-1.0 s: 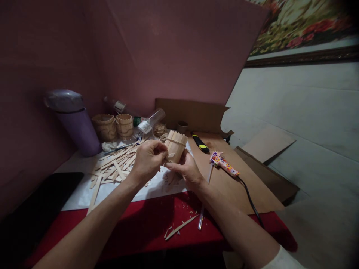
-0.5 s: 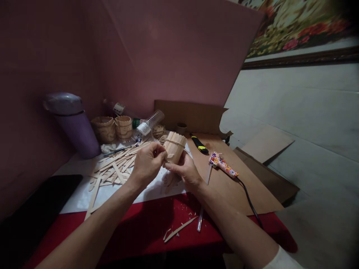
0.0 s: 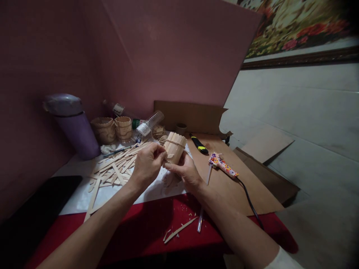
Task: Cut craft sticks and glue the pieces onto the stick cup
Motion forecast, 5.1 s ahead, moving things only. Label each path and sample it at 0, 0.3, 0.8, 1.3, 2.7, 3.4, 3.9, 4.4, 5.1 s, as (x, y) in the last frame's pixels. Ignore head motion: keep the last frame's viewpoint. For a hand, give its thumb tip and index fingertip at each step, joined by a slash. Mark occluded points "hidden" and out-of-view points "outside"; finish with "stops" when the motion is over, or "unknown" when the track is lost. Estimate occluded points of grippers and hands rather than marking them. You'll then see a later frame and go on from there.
left hand: (164, 153)/(165, 155) (164, 153)/(166, 155) (166, 145)/(161, 147) (170, 151)/(171, 147) (172, 149)/(170, 146) (172, 150)/(175, 147) (174, 151)/(174, 148) (176, 153)/(171, 149) (172, 152)/(172, 151)
right hand: (164, 165)/(170, 148) (165, 164)/(169, 149) (167, 161)/(172, 146) (169, 161)/(171, 144) (176, 155)/(176, 158) (177, 152)/(177, 154) (177, 154)/(178, 156) (175, 155)/(176, 159) (176, 158)/(171, 158)

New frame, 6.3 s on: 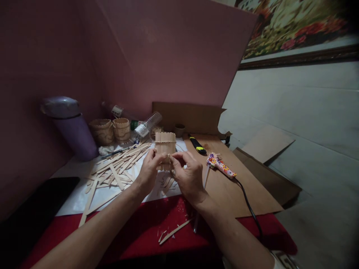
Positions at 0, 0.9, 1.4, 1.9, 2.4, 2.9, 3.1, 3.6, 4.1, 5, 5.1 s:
craft stick cup with twine bands: (165, 150) (166, 152) (165, 152) (165, 152) (149, 141) (155, 143) (158, 145) (166, 147) (172, 151) stops
floral hot glue gun: (220, 166) (220, 166) (220, 166) (220, 166) (220, 166) (217, 163) (218, 162) (221, 155) (199, 160) stops
small cut craft stick piece: (169, 156) (170, 157) (171, 155) (169, 157) (163, 166) hidden hidden hidden hidden hidden hidden
left hand: (167, 153)/(165, 152) (169, 153)/(165, 152) (168, 154)/(168, 154) (169, 153)/(165, 150) (153, 141)/(151, 141) (159, 144)/(158, 142) (162, 147)/(161, 143) (168, 152)/(169, 145) (172, 158)/(174, 148) stops
right hand: (173, 157)/(170, 159) (174, 160)/(168, 160) (176, 157)/(170, 156) (171, 156)/(173, 158) (167, 165)/(161, 165) (218, 166)/(215, 163) (219, 167)/(216, 163) (220, 160)/(213, 166) (195, 167)/(201, 185) (194, 167)/(199, 182) (194, 167)/(199, 182)

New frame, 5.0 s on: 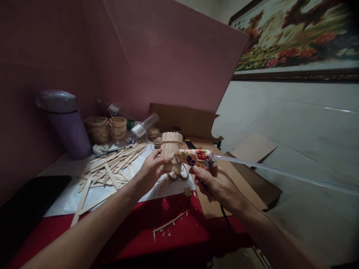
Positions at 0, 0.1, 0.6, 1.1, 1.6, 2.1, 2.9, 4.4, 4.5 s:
craft stick cup with twine bands: (171, 151) (171, 151) (172, 151) (171, 151) (171, 151) (172, 151) (171, 151) (160, 144) (159, 143)
floral hot glue gun: (197, 159) (198, 159) (197, 160) (197, 160) (198, 161) (198, 162) (198, 164) hidden (209, 163)
left hand: (173, 157)/(173, 149) (173, 157)/(173, 149) (173, 158)/(173, 149) (173, 158)/(173, 149) (174, 158)/(174, 149) (175, 158)/(174, 149) (173, 157)/(173, 149) (160, 148)/(164, 145) (158, 146)/(162, 144)
right hand: (193, 166)/(196, 181) (193, 166)/(196, 181) (193, 167)/(198, 184) (192, 167)/(200, 185) (193, 168)/(201, 187) stops

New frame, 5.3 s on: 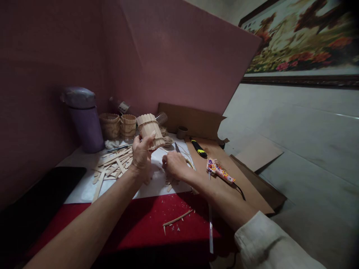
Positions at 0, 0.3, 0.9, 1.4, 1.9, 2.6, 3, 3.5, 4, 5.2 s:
craft stick cup with twine bands: (150, 132) (151, 133) (174, 147) (177, 150) (177, 151) (178, 151) (177, 151) (178, 151) stops
small cut craft stick piece: hidden (168, 157) (183, 152) (182, 154) (182, 156) (182, 154) (180, 156) (182, 155) stops
left hand: (156, 135)/(148, 131) (157, 136)/(150, 133) (177, 150)/(174, 147) (179, 153)/(176, 148) (181, 154)/(176, 150) (181, 155)/(178, 149) (180, 155)/(178, 149) (182, 155)/(178, 149) (181, 155)/(178, 150) (183, 158)/(177, 150)
right hand: (165, 165)/(164, 165) (169, 159)/(167, 158) (182, 151)/(184, 151) (183, 154)/(184, 155) (183, 155)/(186, 155) (188, 156)/(182, 153) (189, 161)/(180, 156) (191, 159)/(182, 154) (191, 159)/(183, 152) (186, 156)/(185, 158)

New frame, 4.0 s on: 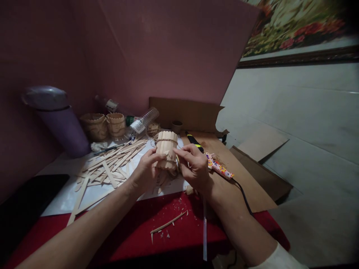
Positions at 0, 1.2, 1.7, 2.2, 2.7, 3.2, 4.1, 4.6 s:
right hand: (181, 158)/(171, 150) (174, 155)/(174, 158) (192, 147)/(191, 150) (178, 153)/(178, 155) (179, 154)/(177, 159) (223, 140)/(219, 150) (186, 157)/(175, 156) (185, 158)/(174, 154)

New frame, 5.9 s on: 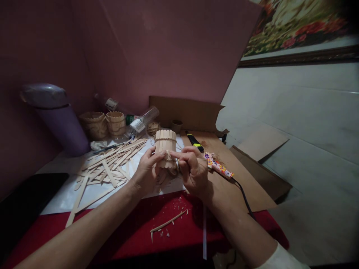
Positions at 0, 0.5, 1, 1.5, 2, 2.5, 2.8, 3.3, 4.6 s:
craft stick cup with twine bands: (165, 149) (165, 150) (167, 150) (161, 146) (154, 144) (153, 146) (156, 147) (156, 147) (162, 151)
left hand: (168, 151)/(164, 146) (168, 152)/(163, 147) (166, 150)/(165, 149) (159, 146)/(161, 144) (148, 140)/(155, 140) (154, 146)/(150, 140) (159, 149)/(153, 140) (161, 150)/(152, 140) (164, 156)/(164, 147)
right hand: (180, 162)/(171, 155) (177, 164)/(169, 155) (179, 162)/(171, 153) (203, 148)/(191, 154) (189, 144)/(188, 150) (186, 144)/(192, 154) (185, 146)/(184, 154) (182, 148)/(182, 159) (161, 170)/(166, 146)

